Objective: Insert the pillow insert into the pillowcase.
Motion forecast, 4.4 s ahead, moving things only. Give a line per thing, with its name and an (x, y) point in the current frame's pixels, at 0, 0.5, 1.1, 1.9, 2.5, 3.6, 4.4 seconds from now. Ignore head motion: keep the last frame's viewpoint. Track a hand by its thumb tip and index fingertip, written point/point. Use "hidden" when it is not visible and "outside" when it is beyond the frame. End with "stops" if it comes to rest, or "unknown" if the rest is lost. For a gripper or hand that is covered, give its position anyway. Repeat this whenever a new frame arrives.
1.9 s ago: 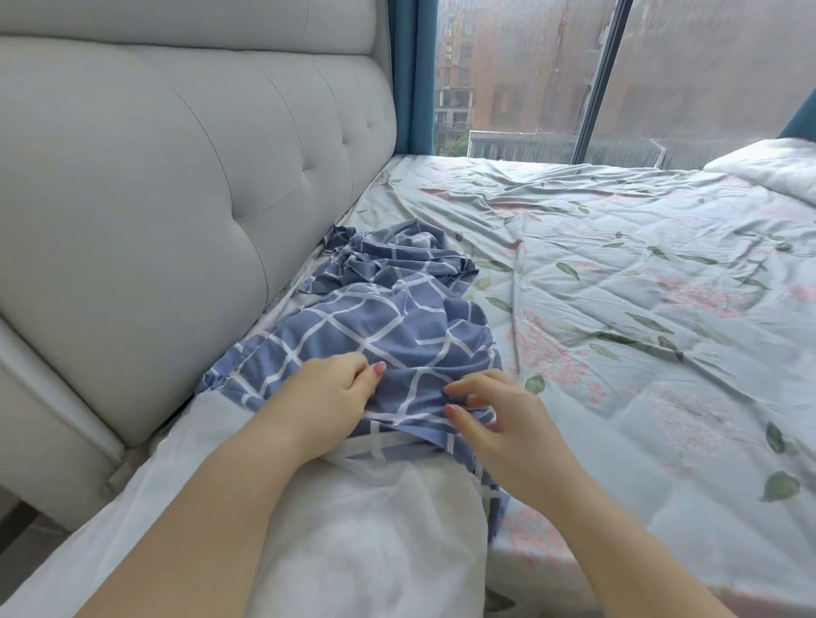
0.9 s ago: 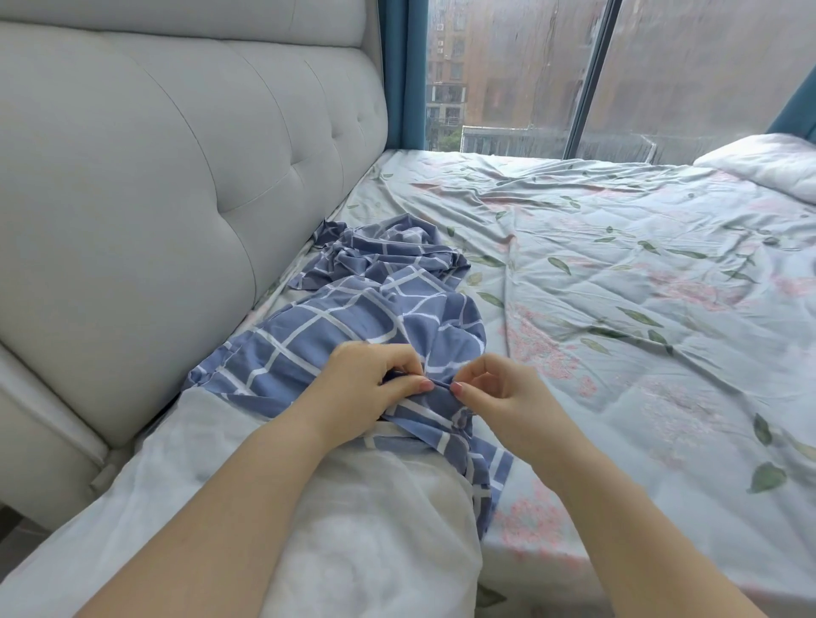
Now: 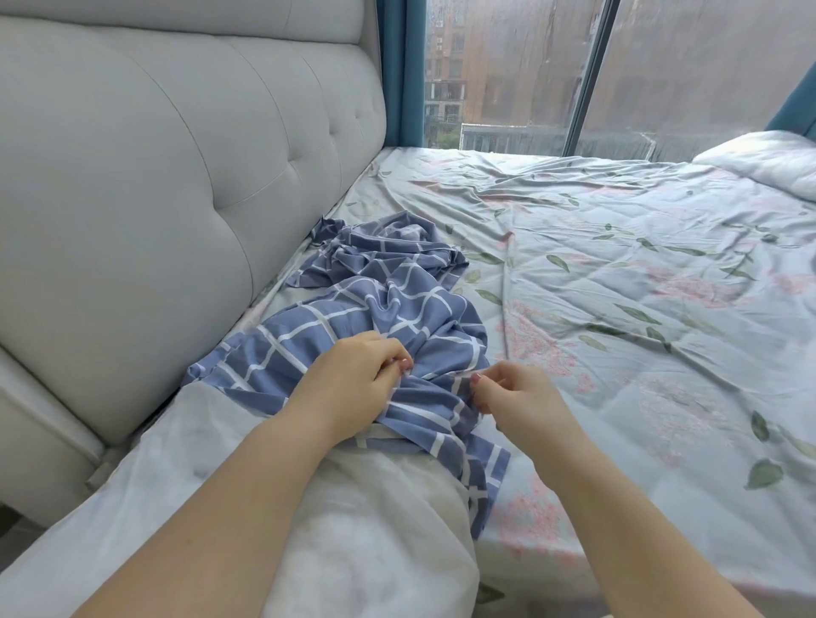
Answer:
blue checked pillowcase: (370, 325) (415, 363) (402, 362) (388, 374) (379, 362) (352, 311) (369, 355)
left hand: (399, 357)/(412, 366) (412, 349)/(419, 339) (432, 372)/(427, 337) (416, 346)/(381, 322) (398, 315)/(388, 296) (441, 361)/(444, 358) (380, 299)/(365, 319)
right hand: (479, 379)/(471, 393) (468, 375)/(465, 371) (437, 395)/(447, 403) (433, 356)/(449, 373) (425, 349)/(417, 327) (435, 327)/(413, 321) (419, 329)/(423, 348)

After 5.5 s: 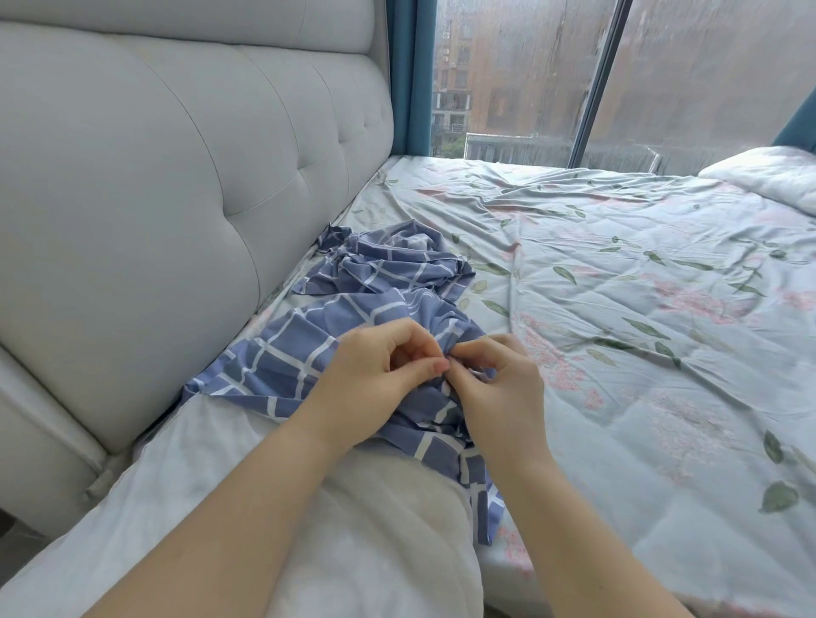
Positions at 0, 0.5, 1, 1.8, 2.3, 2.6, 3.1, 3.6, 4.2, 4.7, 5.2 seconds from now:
blue checked pillowcase: (370, 319) (405, 381) (396, 385) (395, 368) (391, 361) (385, 360) (379, 359) (367, 354) (379, 351) (412, 325) (410, 362)
white pillow insert: (344, 529) (344, 527) (345, 524) (344, 528) (343, 520) (339, 515) (337, 513) (319, 515) (308, 521) (518, 545) (453, 565)
left hand: (443, 362)/(441, 363) (409, 340)/(414, 331) (405, 348)/(403, 350) (380, 316)/(380, 331) (350, 306)/(335, 344) (330, 319)/(324, 341) (323, 303)/(324, 305) (261, 339)/(251, 358) (201, 377)/(209, 410) (284, 458)/(314, 460) (286, 415)/(328, 442)
right hand: (442, 364)/(440, 359) (439, 361)/(437, 376) (423, 364)/(445, 418) (464, 345)/(467, 340) (474, 322)/(455, 321) (481, 318)/(445, 312) (486, 332)/(455, 352) (373, 401)/(375, 378) (398, 376)/(385, 381) (559, 252)/(505, 312) (400, 411)/(386, 430)

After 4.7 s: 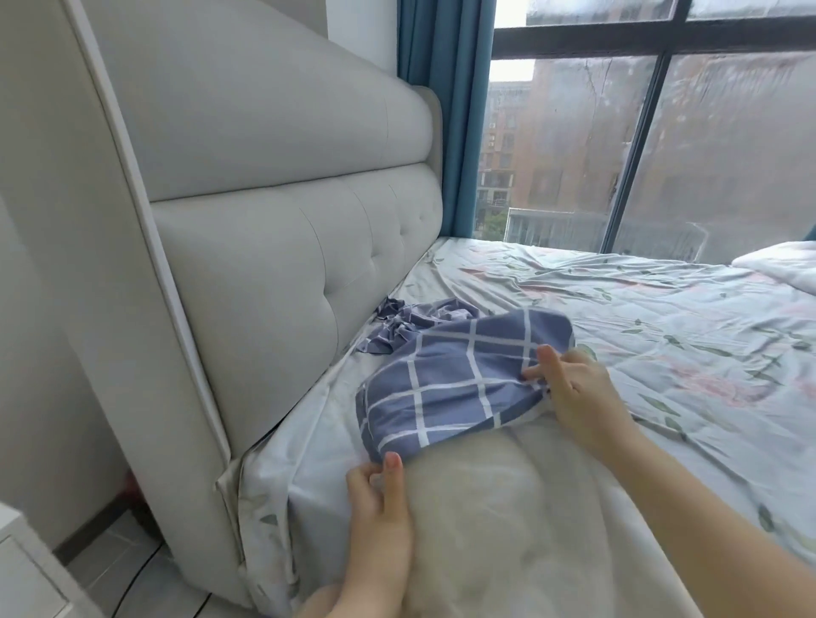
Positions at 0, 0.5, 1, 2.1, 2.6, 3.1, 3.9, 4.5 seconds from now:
blue checked pillowcase: (456, 380) (453, 406) (440, 419) (460, 439) (463, 430) (477, 437) (485, 431) (490, 429)
white pillow insert: (516, 522) (475, 544) (483, 557) (501, 565) (491, 537) (497, 542) (504, 545) (505, 544)
left hand: (383, 447)/(392, 459) (370, 434)/(392, 458) (406, 478)/(417, 504) (409, 401)/(446, 418) (434, 384)/(493, 399) (457, 392)/(472, 382) (469, 392)/(471, 394) (480, 390)/(488, 394)
right hand: (545, 343)/(519, 377) (447, 433)/(434, 453) (455, 426)/(433, 439) (480, 404)/(488, 438) (460, 389)/(459, 393) (486, 394)/(493, 404) (508, 383)/(504, 394) (508, 394)/(511, 369)

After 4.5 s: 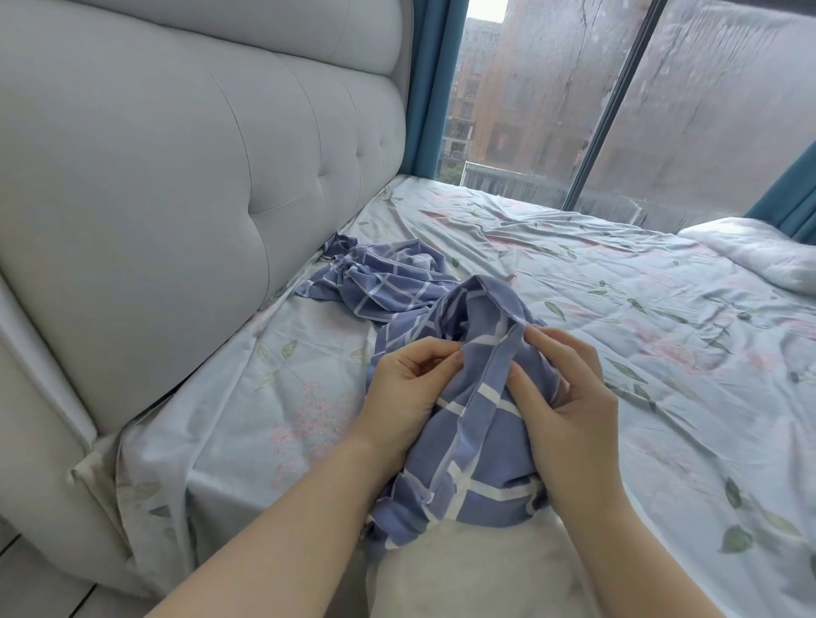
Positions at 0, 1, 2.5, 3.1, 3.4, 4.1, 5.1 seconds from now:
blue checked pillowcase: (474, 408) (478, 414) (437, 441) (444, 432) (434, 440) (442, 439) (463, 433)
white pillow insert: (491, 567) (510, 571) (511, 585) (504, 582) (508, 585) (490, 590) (492, 591)
left hand: (461, 353)/(470, 359) (443, 340)/(453, 345) (416, 405)/(393, 440) (401, 383)/(400, 406) (364, 351)/(340, 370) (397, 334)/(436, 363) (456, 368)/(463, 366)
right hand: (509, 364)/(511, 329) (517, 371)/(513, 366) (444, 407)/(474, 440) (476, 406)/(471, 443) (455, 407)/(460, 443) (449, 371)/(446, 350) (471, 364)/(473, 352)

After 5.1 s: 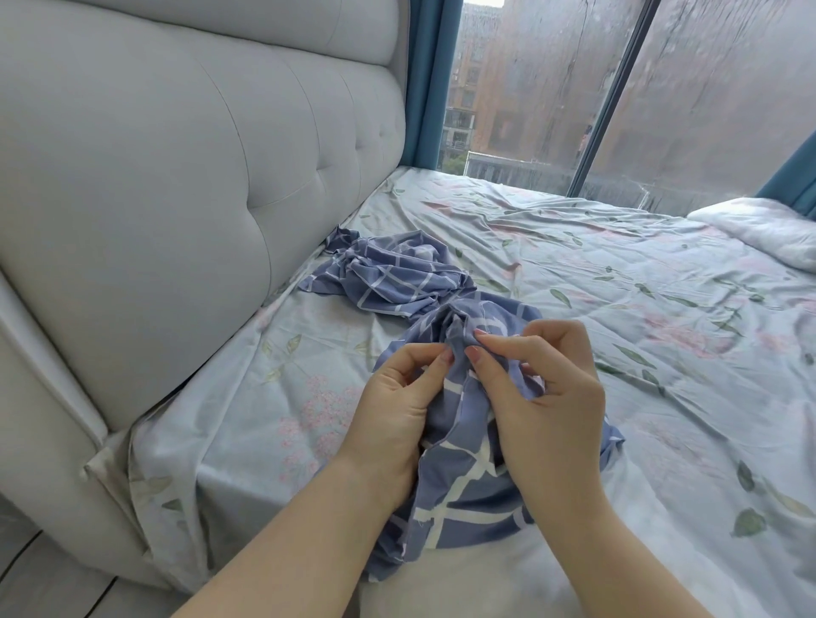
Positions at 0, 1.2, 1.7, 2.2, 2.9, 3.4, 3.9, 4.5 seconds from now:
blue checked pillowcase: (465, 420) (468, 422) (468, 422) (444, 429) (452, 421) (455, 424) (442, 426) (482, 411)
left hand: (457, 356)/(464, 353) (451, 347)/(462, 343) (426, 327)/(477, 330) (409, 323)/(477, 357) (381, 336)/(422, 345) (360, 337)/(386, 324) (348, 318)/(376, 342) (464, 377)/(488, 365)
right hand: (472, 351)/(474, 339) (496, 360)/(487, 339) (495, 363)/(498, 380) (436, 400)/(448, 412) (463, 374)/(463, 371) (462, 380)/(463, 388) (446, 399)/(445, 408) (586, 348)/(569, 375)

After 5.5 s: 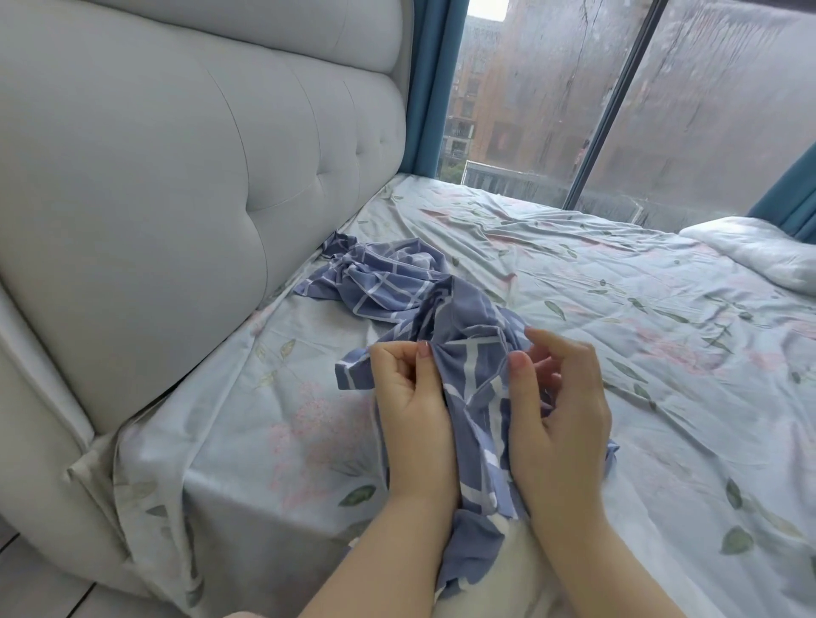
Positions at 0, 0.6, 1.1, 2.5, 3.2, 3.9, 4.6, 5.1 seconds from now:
blue checked pillowcase: (478, 408) (473, 410) (462, 412) (426, 434) (443, 423) (425, 437) (407, 425) (403, 434)
white pillow insert: (516, 580) (517, 592) (510, 593) (478, 587) (545, 609) (510, 593) (503, 595) (495, 612)
left hand: (421, 344)/(428, 358) (428, 356)/(441, 372) (423, 352)/(457, 361) (377, 381)/(361, 385) (493, 536)/(449, 591) (409, 391)/(383, 424) (373, 429)/(352, 453) (317, 379)/(339, 374)
right hand: (524, 351)/(516, 344) (491, 385)/(529, 458) (474, 392)/(491, 426) (478, 417)/(436, 447) (488, 385)/(504, 432) (453, 411)/(458, 456) (419, 430)/(463, 473) (409, 458)/(447, 485)

